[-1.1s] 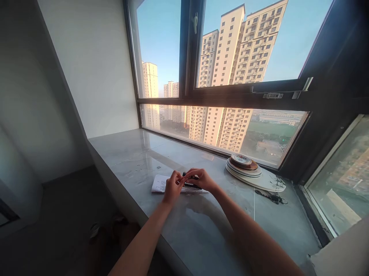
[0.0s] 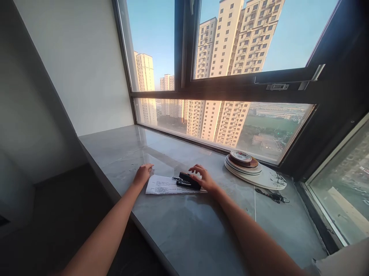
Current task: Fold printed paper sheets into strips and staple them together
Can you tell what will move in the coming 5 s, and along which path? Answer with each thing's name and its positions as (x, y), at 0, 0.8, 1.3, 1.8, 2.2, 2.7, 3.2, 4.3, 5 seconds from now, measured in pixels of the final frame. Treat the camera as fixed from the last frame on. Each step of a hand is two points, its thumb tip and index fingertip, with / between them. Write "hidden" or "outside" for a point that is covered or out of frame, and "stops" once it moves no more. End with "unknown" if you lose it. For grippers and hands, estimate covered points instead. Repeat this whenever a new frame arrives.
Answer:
folded printed paper: (174, 186) (174, 186) (174, 186) (174, 186) (174, 186) (180, 185) (191, 188) (189, 188) (188, 188)
black stapler with orange button: (189, 181) (189, 179) (189, 181) (197, 180) (189, 183) (199, 182) (230, 179) (229, 179) (220, 172)
short strip of staples: (200, 169) (200, 167) (200, 167) (200, 167) (200, 167) (200, 167) (200, 167) (157, 168) (158, 168)
left hand: (150, 169)/(155, 166) (175, 174)/(178, 174) (178, 181)/(181, 180) (180, 182)/(185, 181) (180, 184)/(179, 177) (165, 174)/(169, 175) (184, 189)/(186, 187) (143, 173)/(147, 176) (183, 185)/(184, 180)
right hand: (191, 175)/(190, 173) (188, 182)/(188, 179) (188, 184)/(188, 181) (195, 183)/(194, 179) (189, 190)/(185, 182) (201, 188)/(200, 182) (224, 174)/(226, 173) (161, 168)/(161, 159) (212, 167)/(212, 165)

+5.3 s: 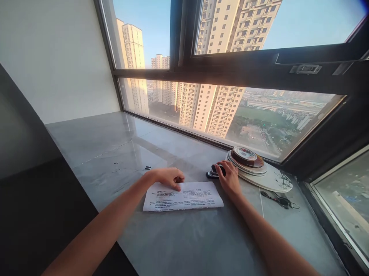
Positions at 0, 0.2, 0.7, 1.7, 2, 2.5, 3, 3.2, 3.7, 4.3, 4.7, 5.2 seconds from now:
folded printed paper: (183, 196) (185, 201) (188, 206) (185, 209) (176, 210) (182, 218) (171, 224) (174, 219) (166, 220) (161, 232) stops
black stapler with orange button: (219, 172) (209, 169) (204, 174) (198, 179) (199, 178) (199, 179) (198, 179) (199, 179) (199, 179) (199, 179) (199, 178) (196, 178)
left hand: (179, 190)/(180, 186) (184, 188)/(183, 190) (189, 189)/(187, 195) (185, 194)/(191, 195) (179, 194)/(185, 196) (190, 197)/(193, 194) (189, 208)/(192, 203) (187, 208)/(190, 199) (174, 205)/(175, 201) (179, 208)/(191, 202) (190, 201)/(195, 197) (189, 202)/(195, 201)
right hand: (215, 166)/(214, 165) (210, 170)/(208, 163) (208, 174)/(201, 175) (203, 188)/(195, 171) (207, 189)/(197, 172) (206, 190)/(196, 172) (206, 190)/(196, 172) (206, 190)/(196, 172) (207, 189)/(196, 172) (206, 189)/(197, 173) (206, 189)/(197, 172) (203, 183)/(194, 174)

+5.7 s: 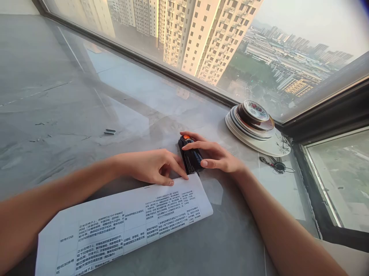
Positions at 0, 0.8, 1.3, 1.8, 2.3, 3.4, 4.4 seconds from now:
folded printed paper: (126, 225) (119, 224) (118, 224) (115, 222) stops
left hand: (174, 184)/(192, 183) (172, 183)/(191, 182) (171, 183)/(189, 181) (171, 184)/(186, 182) (170, 184)/(186, 182) (168, 183)/(184, 180) (167, 183)/(178, 178)
right hand: (201, 167)/(185, 150) (197, 168)/(182, 151) (197, 170)/(183, 153) (196, 170)/(183, 152) (194, 171)/(180, 152) (194, 173)/(182, 155) (196, 150)/(186, 145)

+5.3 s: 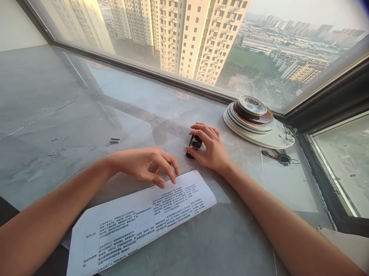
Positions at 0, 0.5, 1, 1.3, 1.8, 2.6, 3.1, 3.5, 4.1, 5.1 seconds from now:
folded printed paper: (140, 220) (143, 221) (163, 204) (177, 197) (185, 191) (188, 190) stops
black stapler with orange button: (195, 145) (203, 137) (204, 137) (204, 135) (209, 132) (193, 136) (197, 134) stops
left hand: (165, 187)/(175, 187) (155, 192)/(159, 196) (163, 185)/(174, 181) (166, 183)/(182, 173) (165, 183)/(180, 173) (120, 116)/(122, 119) (167, 125)/(174, 124) (170, 118)/(179, 120) (168, 117)/(176, 120) (172, 122)/(178, 124)
right hand: (189, 147)/(188, 136) (197, 137)/(199, 128) (198, 135)/(200, 127) (201, 134)/(200, 125) (206, 133)/(209, 120) (203, 139)/(202, 128) (206, 135)/(203, 127) (209, 126)/(203, 127) (211, 125)/(206, 126) (209, 139)/(204, 143)

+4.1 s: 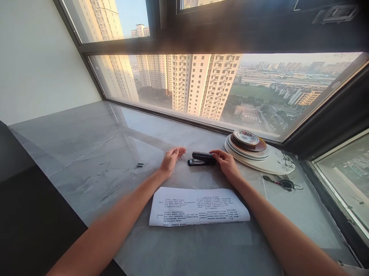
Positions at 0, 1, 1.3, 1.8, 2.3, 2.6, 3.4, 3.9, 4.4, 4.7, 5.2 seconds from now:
left hand: (180, 147)/(186, 149) (183, 151)/(187, 152) (179, 158)/(181, 154) (145, 162)/(144, 158) (164, 153)/(164, 152) (185, 156)/(185, 153) (184, 160)/(186, 160) (185, 167)/(187, 167) stops
right hand: (214, 153)/(210, 153) (212, 164)/(208, 167) (209, 161)/(216, 158) (204, 168)/(210, 164) stops

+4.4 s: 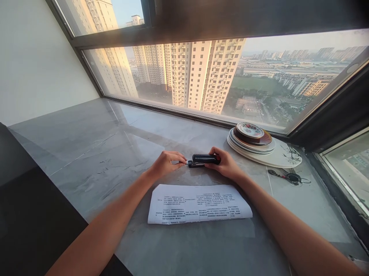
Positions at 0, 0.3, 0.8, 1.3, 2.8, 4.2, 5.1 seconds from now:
folded printed paper: (199, 204) (199, 204) (199, 204) (199, 204) (207, 205) (230, 211) (229, 211)
left hand: (186, 164)/(188, 164) (185, 164)/(187, 164) (185, 163)/(187, 164) (182, 166)/(185, 167) (174, 187)/(170, 187) (181, 194)/(185, 188) (181, 193)/(185, 190)
right hand: (206, 165)/(212, 160) (206, 165)/(212, 160) (206, 165)/(212, 160) (206, 165)/(213, 160) (205, 162)/(209, 157) (189, 192)/(189, 193) (190, 190)/(190, 190)

